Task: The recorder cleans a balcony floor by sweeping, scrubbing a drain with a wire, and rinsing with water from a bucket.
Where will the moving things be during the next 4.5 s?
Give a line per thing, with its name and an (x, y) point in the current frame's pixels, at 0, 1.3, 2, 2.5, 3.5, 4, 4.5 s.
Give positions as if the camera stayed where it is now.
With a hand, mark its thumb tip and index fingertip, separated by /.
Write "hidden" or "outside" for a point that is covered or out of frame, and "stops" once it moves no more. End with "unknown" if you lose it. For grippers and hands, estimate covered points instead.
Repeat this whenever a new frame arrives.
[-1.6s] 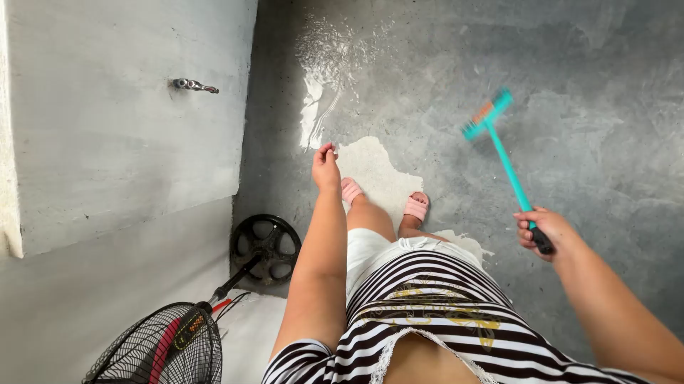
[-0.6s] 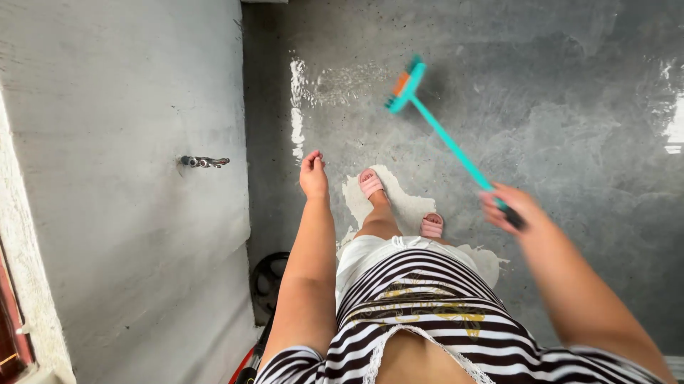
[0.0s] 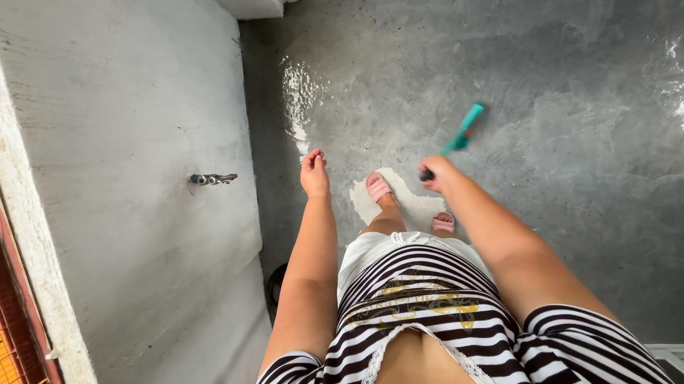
teal plastic broom with orange bristles: (451, 147) (435, 98) (513, 54) (393, 42) (452, 52) (506, 37) outside
left hand: (318, 154)/(319, 147) (316, 144)/(316, 136) (326, 143)/(326, 137) (328, 134)/(327, 129) (361, 119)/(358, 113) (483, 57)/(478, 14) outside
right hand: (420, 166)/(428, 166) (444, 120)/(453, 122) (479, 72)/(483, 77) (404, 67)/(415, 64) (496, 52)/(494, 54) outside outside

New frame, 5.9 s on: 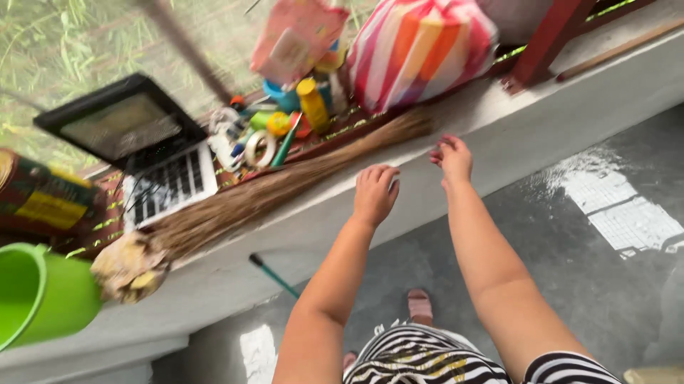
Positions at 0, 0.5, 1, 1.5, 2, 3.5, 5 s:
left hand: (397, 182)/(397, 173) (393, 146)/(396, 129) (395, 147)/(399, 135) (392, 144)/(395, 130) (387, 149)/(390, 124) (409, 153)/(429, 132) (406, 154)/(419, 139)
right hand: (443, 142)/(443, 133) (426, 120)/(421, 122) (424, 129)/(419, 130) (431, 118)/(427, 120) (420, 130)/(415, 132) (421, 141)/(416, 142) (425, 138)/(424, 138)

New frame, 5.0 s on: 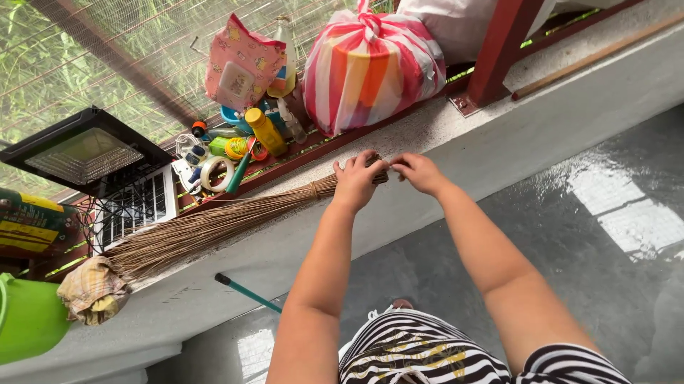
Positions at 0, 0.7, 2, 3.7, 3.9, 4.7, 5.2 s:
brown bundled stick broom: (250, 211) (250, 212) (250, 217) (260, 208) (264, 209) (367, 302) (367, 302)
single thin broom stick: hidden hidden hidden (459, 132) (482, 133) (460, 181) (377, 248)
left hand: (374, 183)/(385, 169) (377, 190)/(379, 156) (374, 170)/(370, 166) (370, 175)/(355, 157) (371, 170)/(354, 151) (368, 210)/(372, 170) (343, 295)/(324, 267)
right hand: (394, 166)/(395, 165) (389, 168)/(387, 171) (388, 166)/(387, 159) (552, 99)/(555, 98) (624, 121)/(617, 118) (549, 205)/(541, 203) (449, 255)/(442, 257)

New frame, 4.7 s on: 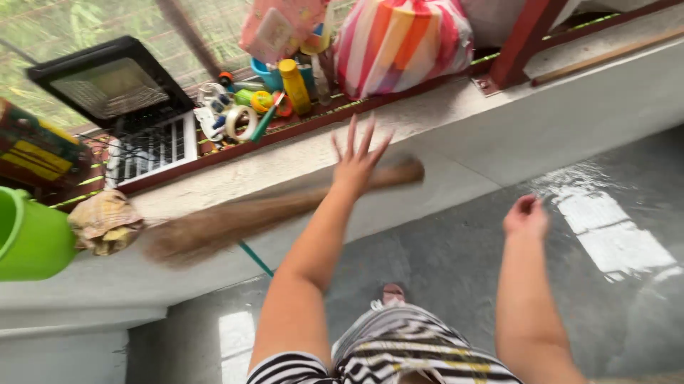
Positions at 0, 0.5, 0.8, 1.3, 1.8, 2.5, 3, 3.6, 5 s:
teal plastic broom with orange bristles: (260, 261) (260, 261) (260, 261) (260, 261) (260, 261) (268, 285) (209, 295) (260, 268) (253, 284)
brown bundled stick broom: (283, 209) (283, 209) (283, 209) (283, 209) (283, 209) (340, 298) (321, 268) (326, 246) (328, 259)
single thin broom stick: (470, 171) (381, 227) (291, 291) (210, 375) (271, 314) (246, 324) (226, 333) (211, 358) (231, 335)
left hand: (381, 179)/(390, 138) (346, 262)/(330, 233) (291, 296)/(297, 288) (254, 344)/(258, 341) (287, 317)/(286, 315) (275, 315)/(275, 314) (271, 322)/(269, 321) (261, 341)/(260, 340) (254, 336)/(253, 331)
right hand: (556, 201)/(548, 198) (452, 240)/(445, 241) (384, 271)/(382, 271) (353, 301)/(355, 299) (367, 301)/(369, 299) (354, 276)/(357, 277) (313, 268)/(324, 257) (320, 244)/(330, 233) (301, 261)/(303, 253)

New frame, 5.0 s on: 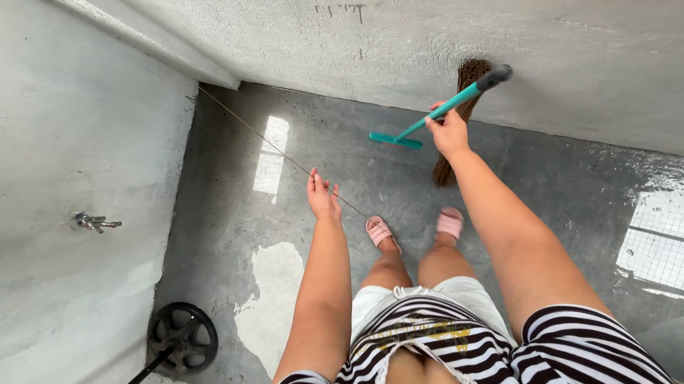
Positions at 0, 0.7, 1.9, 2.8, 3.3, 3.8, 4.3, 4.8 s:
teal plastic broom with orange bristles: (433, 116) (435, 114) (402, 329) stops
single thin broom stick: (289, 159) (289, 183) (259, 186) (242, 254) (189, 251) (143, 212) (165, 179) (177, 210)
left hand: (316, 175)/(314, 168) (323, 188)/(320, 183) (316, 183)/(312, 179) (222, 253)/(222, 244) (210, 290)/(208, 281) (163, 287)/(160, 278) (144, 268)/(143, 261) (172, 275)/(171, 270)
right hand: (426, 117)/(433, 107) (439, 86)/(438, 92) (384, 178)/(382, 167) (324, 243)/(317, 228) (164, 284)/(161, 277) (147, 211)/(150, 209) (164, 180)/(167, 179) (178, 210)/(177, 209)

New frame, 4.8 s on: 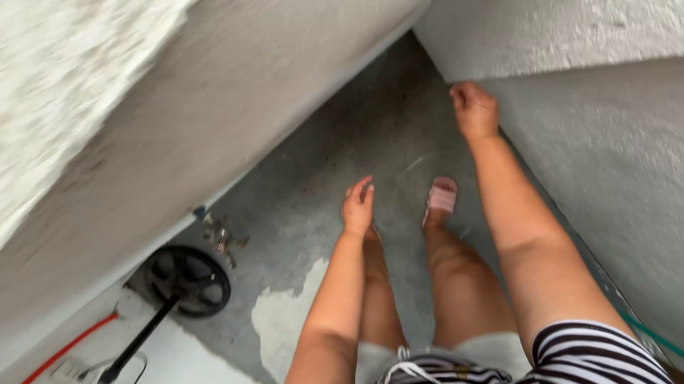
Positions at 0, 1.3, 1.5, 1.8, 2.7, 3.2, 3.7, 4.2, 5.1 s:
single thin broom stick: (453, 84) hidden hidden (387, 100) (427, 110) (436, 114) (439, 117) (441, 118) (397, 135)
left hand: (372, 186)/(369, 176) (349, 165)/(347, 157) (349, 165)/(347, 157) (349, 165)/(347, 158) (420, 120)/(422, 111) (413, 122)/(417, 115) (416, 119)/(420, 112) (413, 125)/(417, 118) (409, 128)/(411, 120)
right hand: (454, 86)/(457, 84) (388, 105)/(389, 103) (387, 109)/(387, 109) (394, 95)/(393, 93) (479, 109)/(476, 101) (466, 126)/(471, 117) (467, 128)/(473, 121) (490, 135)/(498, 133) (430, 129)/(437, 130)

